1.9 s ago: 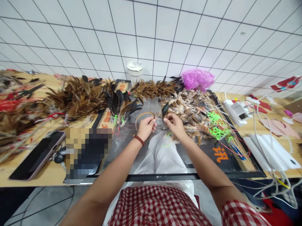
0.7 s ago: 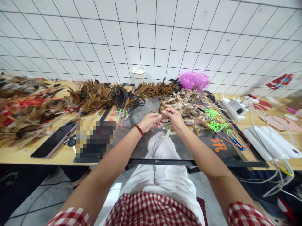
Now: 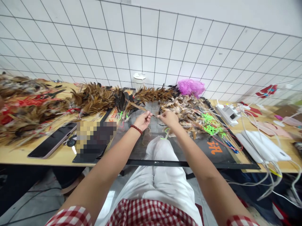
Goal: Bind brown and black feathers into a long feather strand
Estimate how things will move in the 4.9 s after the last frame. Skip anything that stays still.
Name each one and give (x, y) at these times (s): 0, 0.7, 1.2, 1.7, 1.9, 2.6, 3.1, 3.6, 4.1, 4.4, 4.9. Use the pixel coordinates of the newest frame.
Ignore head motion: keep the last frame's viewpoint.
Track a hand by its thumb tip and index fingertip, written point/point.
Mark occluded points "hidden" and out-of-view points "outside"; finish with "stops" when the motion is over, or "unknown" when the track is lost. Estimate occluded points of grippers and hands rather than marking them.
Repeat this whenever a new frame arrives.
small bunch of brown and black feathers: (141, 108) (145, 109) (149, 110) (156, 116) (154, 109) (160, 113) (164, 117) (162, 110) (164, 109) (166, 111) (160, 108)
black-tipped brown feather: hidden (161, 110) (165, 108) (165, 106) (165, 106) (167, 108) (173, 111) hidden hidden hidden hidden
left hand: (150, 112)/(149, 113) (156, 115)/(156, 117) (155, 114)/(155, 116) (162, 121)/(160, 123) (159, 118)/(158, 121) (163, 119)/(163, 123) (165, 123)/(161, 126) (161, 117)/(158, 119) (163, 119)/(161, 121) (164, 119)/(162, 122) (163, 118)/(162, 119)
right hand: (159, 116)/(162, 119) (162, 113)/(167, 115) (160, 115)/(164, 117) (160, 116)/(163, 116) (162, 114)/(165, 115) (161, 114)/(164, 118) (164, 113)/(164, 114) (160, 116)/(162, 115) (161, 116)/(162, 120) (161, 114)/(163, 119) (170, 108)/(170, 110)

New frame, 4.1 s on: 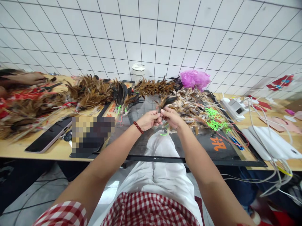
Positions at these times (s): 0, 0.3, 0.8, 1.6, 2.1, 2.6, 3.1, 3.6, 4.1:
small bunch of brown and black feathers: (164, 103) (166, 105) (160, 102) (150, 99) (159, 103) (165, 107) (154, 98) (161, 105) (167, 110)
left hand: (163, 114)/(161, 116) (164, 113)/(162, 116) (162, 112)/(162, 114) (157, 108)/(155, 110) (161, 113)/(159, 114) (165, 117)/(162, 119) (155, 108)/(154, 109) (159, 113)/(158, 115) (165, 119)/(162, 120)
right hand: (161, 111)/(162, 114) (160, 108)/(163, 113) (171, 102)/(170, 104) (167, 114)/(166, 114) (168, 118)/(166, 120) (164, 116)/(163, 117) (166, 123)/(162, 120) (170, 116)/(164, 114) (164, 118)/(160, 116)

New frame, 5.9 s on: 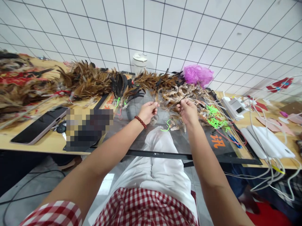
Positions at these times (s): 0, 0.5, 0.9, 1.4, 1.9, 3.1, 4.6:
small bunch of brown and black feathers: (155, 94) (165, 103) (162, 98) (156, 92) (152, 92) (155, 93) (167, 103)
left hand: (158, 104)/(156, 105) (165, 113)/(163, 113) (160, 109)/(160, 110) (159, 105)/(157, 106) (159, 104)/(158, 105) (158, 103)/(157, 105) (167, 112)/(165, 115)
right hand: (179, 99)/(180, 102) (174, 101)/(176, 104) (170, 110)/(170, 109) (182, 97)/(183, 101) (189, 103)/(189, 97) (168, 106)/(169, 111) (173, 101)/(174, 104)

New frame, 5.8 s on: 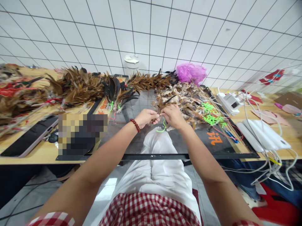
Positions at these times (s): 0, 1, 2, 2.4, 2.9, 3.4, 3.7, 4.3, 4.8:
small bunch of brown and black feathers: (161, 105) (149, 96) (149, 94) (146, 94) (147, 94) (147, 94) (147, 94) (151, 95) (158, 98)
left hand: (161, 116)/(160, 119) (154, 105)/(153, 106) (152, 105)/(151, 106) (150, 105)/(151, 105) (150, 104)/(150, 105) (150, 105)/(151, 104) (151, 104)/(151, 104) (154, 105)/(154, 106) (157, 107)/(155, 111)
right hand: (163, 112)/(162, 113) (174, 107)/(174, 109) (168, 105)/(170, 97) (182, 93)/(185, 85) (189, 102)/(189, 100) (178, 110)/(175, 103) (175, 106)/(175, 100) (197, 109)/(193, 109) (181, 104)/(181, 98)

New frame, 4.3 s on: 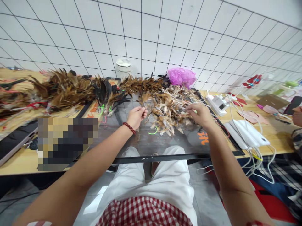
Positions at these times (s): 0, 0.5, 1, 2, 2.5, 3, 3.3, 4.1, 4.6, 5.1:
small bunch of brown and black feathers: (143, 99) (149, 100) (160, 109) (154, 102) (151, 100) (145, 98) (144, 98) (144, 98) (153, 101) (149, 102)
left hand: (146, 108)/(146, 109) (149, 109)/(147, 113) (156, 119)/(153, 123) (152, 112)/(151, 114) (151, 111)/(149, 114) (149, 108)/(147, 110) (148, 108)/(146, 110) (147, 108)/(146, 109) (151, 111)/(149, 114) (150, 110)/(148, 111)
right hand: (187, 111)/(183, 111) (173, 106)/(173, 101) (159, 110)/(159, 112) (171, 104)/(170, 106) (178, 100)/(177, 104) (176, 102)/(175, 102) (169, 98)/(171, 101) (164, 97)/(166, 100) (154, 105)/(156, 106) (166, 95)/(165, 96)

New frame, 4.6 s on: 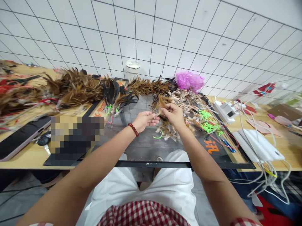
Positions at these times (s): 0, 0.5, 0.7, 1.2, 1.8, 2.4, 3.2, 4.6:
small bunch of brown and black feathers: (160, 104) (156, 105) (148, 100) (149, 99) (158, 106) (161, 105) (165, 108) (141, 98)
left hand: (158, 114)/(155, 117) (156, 113)/(155, 114) (152, 109)/(152, 110) (152, 110)/(152, 111) (158, 115)/(156, 117) (160, 114)/(158, 117) (159, 115)/(159, 118) (144, 107)/(146, 111)
right hand: (162, 108)/(162, 109) (174, 99)/(173, 100) (167, 102)/(167, 104) (169, 95)/(170, 98) (162, 105)/(164, 106) (160, 112)/(164, 113) (180, 97)/(178, 102) (173, 111)/(174, 113)

